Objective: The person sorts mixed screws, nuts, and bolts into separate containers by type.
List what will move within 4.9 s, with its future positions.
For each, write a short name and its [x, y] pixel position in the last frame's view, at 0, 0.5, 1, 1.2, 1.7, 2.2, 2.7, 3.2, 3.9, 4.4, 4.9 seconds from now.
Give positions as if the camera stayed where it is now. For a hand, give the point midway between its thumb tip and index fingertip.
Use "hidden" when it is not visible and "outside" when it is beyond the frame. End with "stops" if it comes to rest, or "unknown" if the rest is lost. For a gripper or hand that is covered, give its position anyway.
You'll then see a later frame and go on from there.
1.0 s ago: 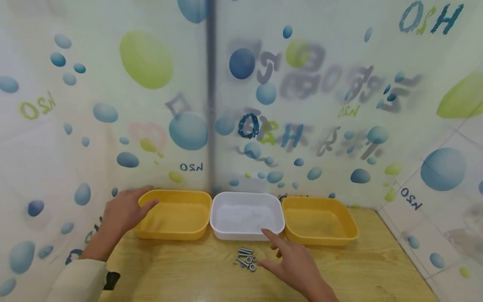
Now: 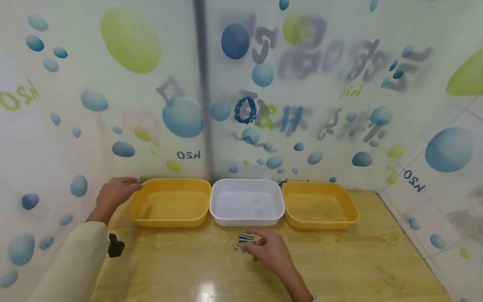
silver bolt: [241, 247] [241, 247] [241, 247] [240, 244] [238, 249] [242, 239] [225, 213] [202, 203] [192, 216] hidden hidden
left hand: [134, 184] [136, 190] [135, 194] stops
right hand: [239, 239] [239, 244] [238, 247] [237, 248] [236, 252] [236, 241] [221, 216] [198, 205] [189, 194] [197, 196] [215, 212]

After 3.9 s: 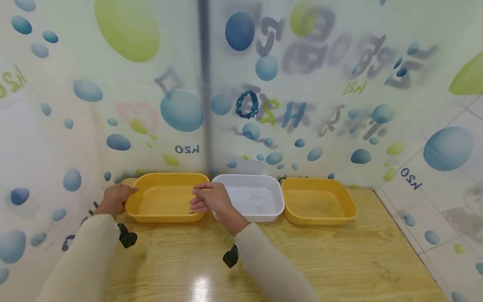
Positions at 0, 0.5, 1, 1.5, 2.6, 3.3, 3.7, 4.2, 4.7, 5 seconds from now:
silver bolt: [243, 236] [243, 236] [243, 236] [243, 236] [243, 236] [242, 235] [240, 233] [233, 214] [206, 200] [196, 194]
right hand: [188, 191] [197, 193] [215, 209] [228, 225] [236, 239] [236, 241] [234, 238] [226, 217] [200, 203] [190, 195]

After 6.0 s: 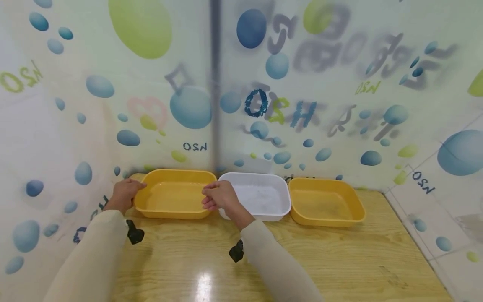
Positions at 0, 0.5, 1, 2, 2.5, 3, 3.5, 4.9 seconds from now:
silver bolt: [248, 227] [248, 227] [248, 227] [248, 227] [248, 228] [248, 227] [235, 214] [199, 207]
right hand: [198, 191] [206, 192] [225, 203] [245, 230] [245, 232] [245, 231] [227, 217] [196, 190]

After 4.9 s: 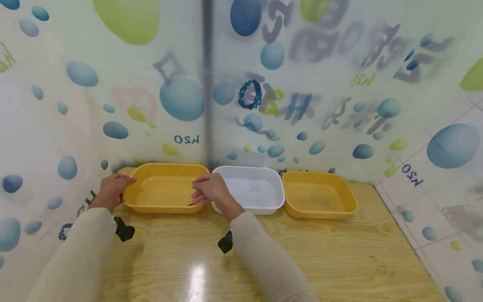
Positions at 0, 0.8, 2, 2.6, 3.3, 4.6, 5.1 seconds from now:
silver bolt: [245, 219] [245, 219] [245, 219] [245, 219] [251, 218] [220, 199] [195, 183]
right hand: [188, 185] [205, 188] [234, 218] [240, 223] [245, 224] [217, 201] [193, 183]

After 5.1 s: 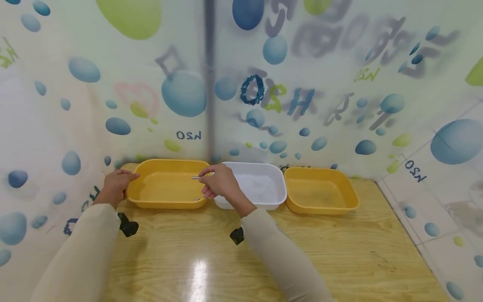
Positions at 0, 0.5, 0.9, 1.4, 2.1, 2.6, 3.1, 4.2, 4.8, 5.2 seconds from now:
silver bolt: [198, 178] [175, 187] [175, 187] [175, 187] [175, 187] [175, 187] hidden hidden hidden hidden
silver hex nut: [256, 228] [256, 228] [256, 228] [256, 228] [256, 228] [256, 228] [258, 227] [258, 208] [256, 183] [247, 193]
right hand: [195, 180] [196, 179] [202, 176] [220, 176] [246, 204] [252, 225] [252, 228] [252, 208] [249, 182] [249, 182]

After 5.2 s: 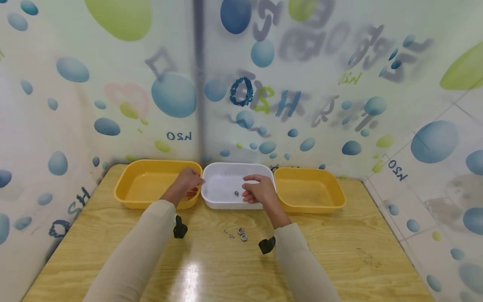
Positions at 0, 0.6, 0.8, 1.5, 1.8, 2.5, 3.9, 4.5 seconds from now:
silver hex nut: [241, 231] [241, 231] [241, 231] [241, 231] [241, 228] [241, 223] [242, 187] hidden
right hand: [239, 182] [238, 191] [236, 199] [236, 224] [234, 232] [234, 225] [237, 185] [240, 192]

